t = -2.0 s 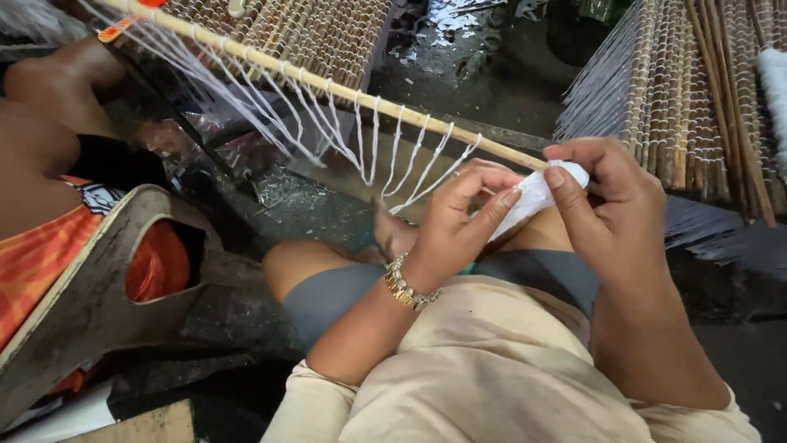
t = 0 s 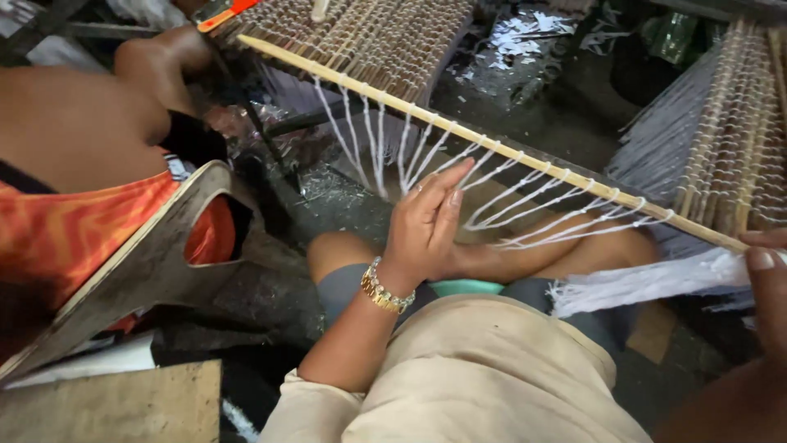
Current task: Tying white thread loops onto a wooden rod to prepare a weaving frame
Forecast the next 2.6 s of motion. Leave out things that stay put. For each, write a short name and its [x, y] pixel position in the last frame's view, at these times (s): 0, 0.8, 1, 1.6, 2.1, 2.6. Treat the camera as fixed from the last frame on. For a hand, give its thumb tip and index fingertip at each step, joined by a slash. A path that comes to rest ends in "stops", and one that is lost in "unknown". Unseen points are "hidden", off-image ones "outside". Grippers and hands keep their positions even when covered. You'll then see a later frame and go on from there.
pale wooden rod with white thread loops: hidden [435, 95] [414, 98] [385, 67] [392, 45] [368, 96]
bundle of white thread loops: hidden [659, 263] [652, 248] [621, 232] [623, 238] [573, 246]
left hand: [457, 196]/[471, 164] [598, 276]/[603, 259] [640, 251]/[649, 233] [619, 232]/[616, 221] [597, 227]/[608, 224] [537, 164]/[553, 164]

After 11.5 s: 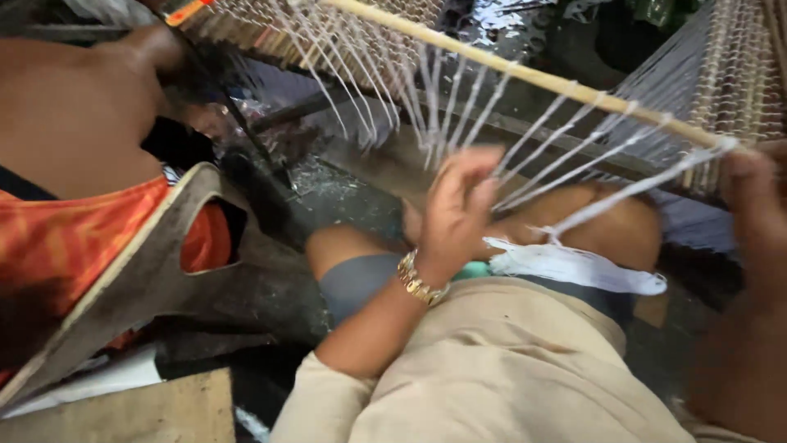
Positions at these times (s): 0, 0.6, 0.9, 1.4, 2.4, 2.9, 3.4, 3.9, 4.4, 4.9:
pale wooden rod with white thread loops: [516, 71] [415, 80] [409, 80] [484, 54] [395, 73] [405, 74] [383, 62] [384, 75] outside [712, 2]
left hand: [487, 180]/[498, 162] [484, 123]/[488, 156] [449, 122]/[460, 125] [429, 219]/[435, 227] [521, 159]/[533, 160] [577, 180]/[587, 178] [514, 160]/[529, 159] [511, 164]/[516, 186] [475, 195]/[482, 218] [424, 214]/[436, 221]
right hand: [748, 148]/[742, 154] [621, 163]/[637, 172] [615, 160]/[640, 173] [669, 133]/[669, 109] [615, 167]/[632, 168] [605, 168]/[623, 172] [652, 185]/[616, 163] [626, 186]/[601, 163] outside unknown

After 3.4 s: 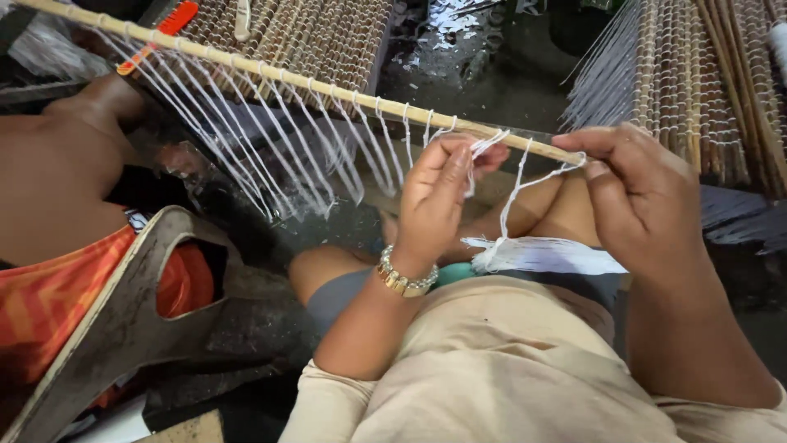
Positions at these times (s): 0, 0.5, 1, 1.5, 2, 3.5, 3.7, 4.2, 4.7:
pale wooden rod with white thread loops: [295, 80] [297, 93] outside outside outside [374, 17] [368, 25] [401, 25] [401, 25]
left hand: [464, 154]/[480, 150] [458, 158]/[466, 180] [447, 190]/[457, 212] [405, 214]/[418, 219] [413, 220]/[413, 222] [449, 224]/[449, 224] [448, 225]/[450, 227] [427, 232]/[432, 228] [615, 286]/[626, 230]
right hand: [598, 161]/[562, 144] [575, 165]/[547, 146] [776, 35]/[744, 17] unknown

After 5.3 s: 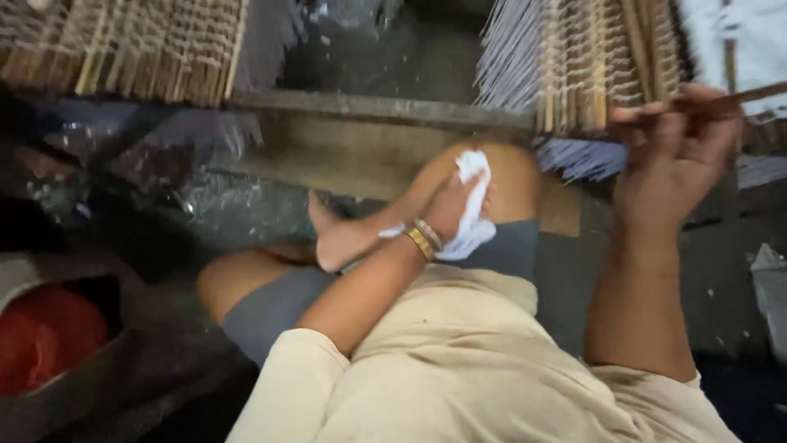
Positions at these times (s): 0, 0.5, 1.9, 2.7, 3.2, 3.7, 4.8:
bundle of white thread loops: [470, 212] [448, 206] [430, 213] [466, 213] [455, 208] [467, 210] [473, 225]
brown wooden rod with dark tip: [744, 97] [595, 245] [568, 236] [564, 242] [570, 247] [596, 250] [587, 267]
left hand: [482, 175]/[485, 171] [420, 154]/[453, 150] [412, 173]/[434, 173] [473, 221]/[475, 214] [474, 216]/[472, 201] [432, 202]/[456, 180] [444, 219]/[470, 189]
right hand: [671, 114]/[680, 108] [517, 208]/[525, 219] [503, 256]/[508, 248] [540, 232]/[543, 225] [534, 232]/[547, 231] [536, 225]/[549, 225] [517, 253]/[536, 250]

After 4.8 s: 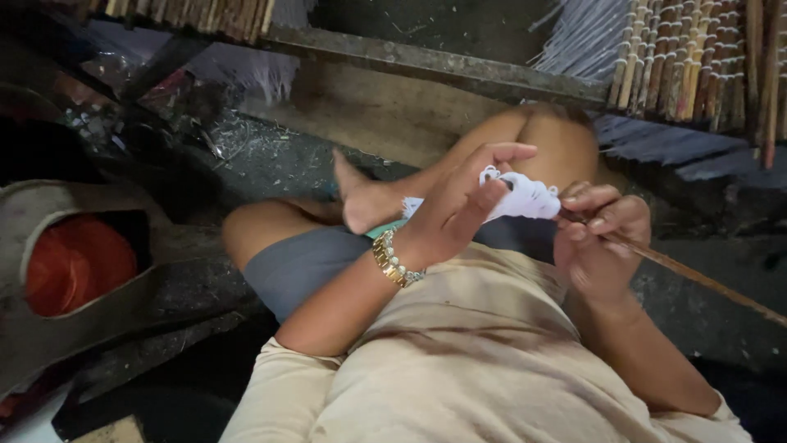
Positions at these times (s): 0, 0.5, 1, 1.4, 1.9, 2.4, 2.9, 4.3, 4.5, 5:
bundle of white thread loops: [510, 197] [489, 193] [446, 189] [283, 163] [212, 155] [406, 177] [413, 173] stops
brown wooden rod with dark tip: [658, 258] [647, 260] [602, 218] [449, 102] [454, 128] [358, 133] [412, 132] [391, 120] [389, 126] [410, 125]
left hand: [500, 184]/[531, 153] [490, 189]/[512, 133] [395, 182]/[418, 109] [232, 119]/[239, 95] [139, 141]/[165, 102] [195, 125]/[202, 82] [362, 129]/[353, 95] [366, 141]/[387, 128] [408, 163]/[418, 152] [343, 136]/[347, 133]
right hand: [573, 232]/[595, 231] [548, 228]/[572, 229] [526, 191]/[538, 183] [669, 105]/[661, 113] [312, 153]/[313, 151] [538, 161]/[537, 142] [458, 138]/[447, 109] [443, 130]/[455, 128] [442, 133]/[454, 130] [462, 132]/[466, 126]

